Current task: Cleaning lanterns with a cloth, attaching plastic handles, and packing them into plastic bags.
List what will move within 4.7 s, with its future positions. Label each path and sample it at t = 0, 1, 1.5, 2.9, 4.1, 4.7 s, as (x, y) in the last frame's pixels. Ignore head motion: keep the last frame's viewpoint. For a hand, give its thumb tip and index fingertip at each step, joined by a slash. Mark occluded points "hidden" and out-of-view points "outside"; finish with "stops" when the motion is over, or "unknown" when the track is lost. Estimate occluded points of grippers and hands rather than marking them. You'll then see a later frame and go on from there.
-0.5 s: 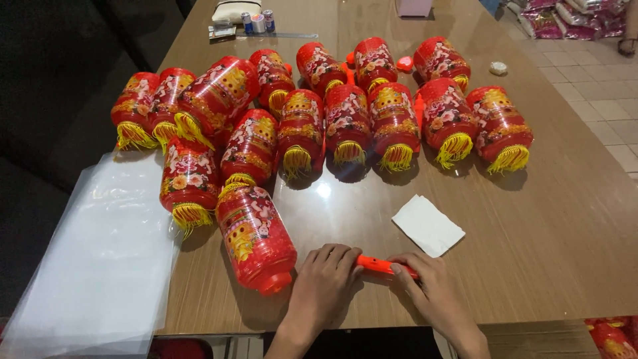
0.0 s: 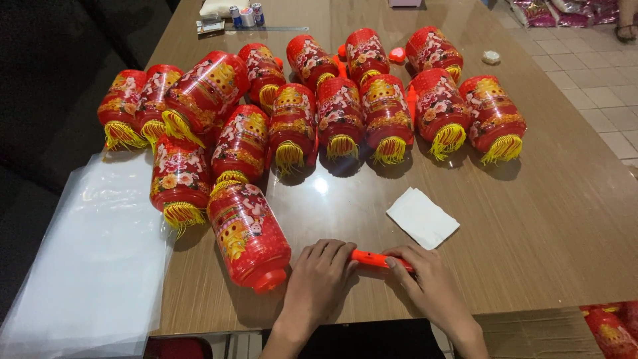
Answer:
red plastic lantern with yellow tassel: (248, 234) (248, 234) (56, 247) (272, 224) stops
orange plastic lantern handle: (377, 260) (371, 260) (359, 274) (380, 256) (386, 260) (379, 258)
left hand: (356, 261)/(352, 246) (320, 250)/(280, 228) (159, 309)/outside (355, 260)/(360, 244) (351, 262)/(349, 256) (362, 267)/(345, 261)
right hand: (389, 260)/(381, 260) (389, 259)/(379, 259) (385, 269)/(368, 268) (406, 248)/(390, 252) (403, 262)/(395, 258) (393, 264)/(389, 257)

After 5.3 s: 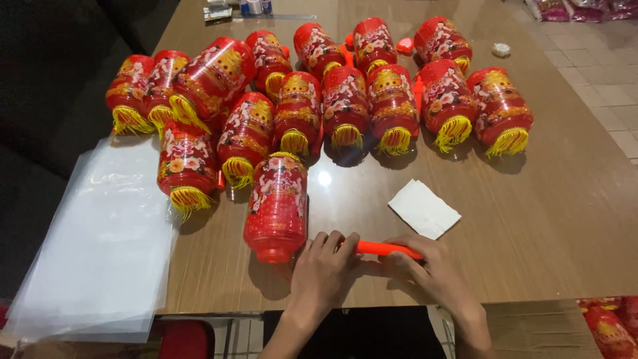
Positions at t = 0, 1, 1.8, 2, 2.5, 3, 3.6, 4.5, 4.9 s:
right hand: (391, 251)/(383, 247) (380, 263)/(380, 245) (397, 243)/(393, 255) (390, 252)/(392, 243) (390, 253)/(391, 242) (390, 251)/(391, 242) (390, 251)/(391, 242) (399, 243)/(412, 268) (396, 247)/(397, 261)

